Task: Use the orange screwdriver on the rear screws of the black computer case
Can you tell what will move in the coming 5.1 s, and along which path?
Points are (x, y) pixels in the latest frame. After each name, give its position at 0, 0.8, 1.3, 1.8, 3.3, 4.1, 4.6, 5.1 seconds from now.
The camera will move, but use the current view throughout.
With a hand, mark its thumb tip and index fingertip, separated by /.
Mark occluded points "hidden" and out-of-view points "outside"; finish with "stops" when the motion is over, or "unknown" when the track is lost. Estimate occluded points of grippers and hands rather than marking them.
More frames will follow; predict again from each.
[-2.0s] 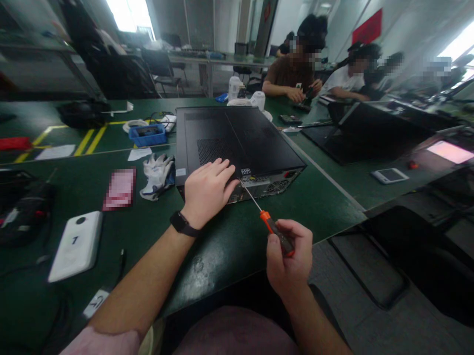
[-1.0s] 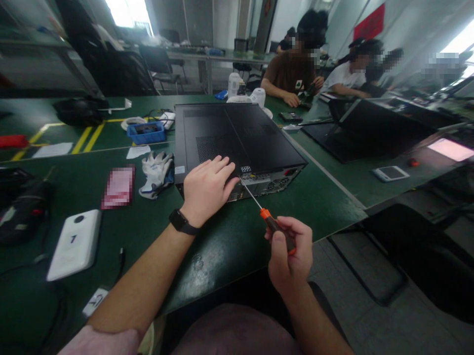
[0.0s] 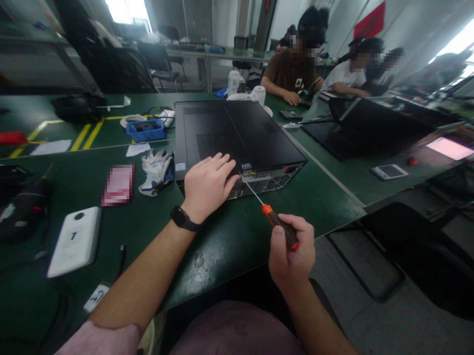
left hand: (236, 174)/(237, 165) (236, 174)/(236, 164) (237, 174)/(239, 168) (238, 173)/(241, 173) stops

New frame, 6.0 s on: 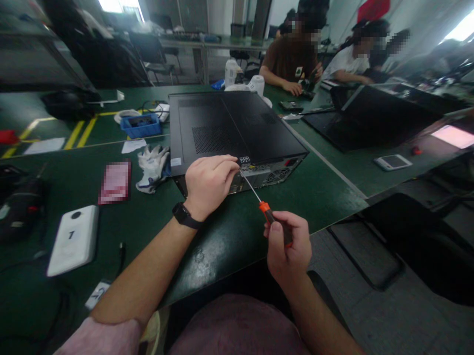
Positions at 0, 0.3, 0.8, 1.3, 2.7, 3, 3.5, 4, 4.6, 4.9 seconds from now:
left hand: (235, 167)/(237, 171) (235, 167)/(238, 171) (235, 168)/(237, 171) (234, 170)/(236, 161) (229, 171)/(228, 154) stops
right hand: (272, 223)/(273, 214) (273, 224)/(273, 214) (275, 223)/(274, 215) (274, 222)/(274, 213) (274, 222)/(274, 213) (271, 223)/(270, 214) (275, 218)/(275, 210) (263, 225)/(262, 217) (260, 228)/(256, 220) (269, 221)/(266, 212)

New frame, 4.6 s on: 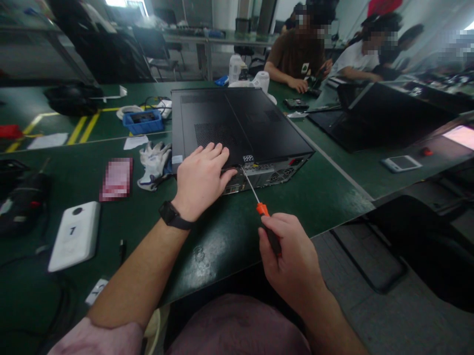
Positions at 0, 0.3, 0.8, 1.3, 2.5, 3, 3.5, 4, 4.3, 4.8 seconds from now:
right hand: (263, 229)/(259, 221) (272, 222)/(270, 214) (272, 225)/(276, 218) (275, 224)/(280, 214) (282, 219)/(281, 212) (278, 223)/(279, 214) (277, 222)/(279, 214) stops

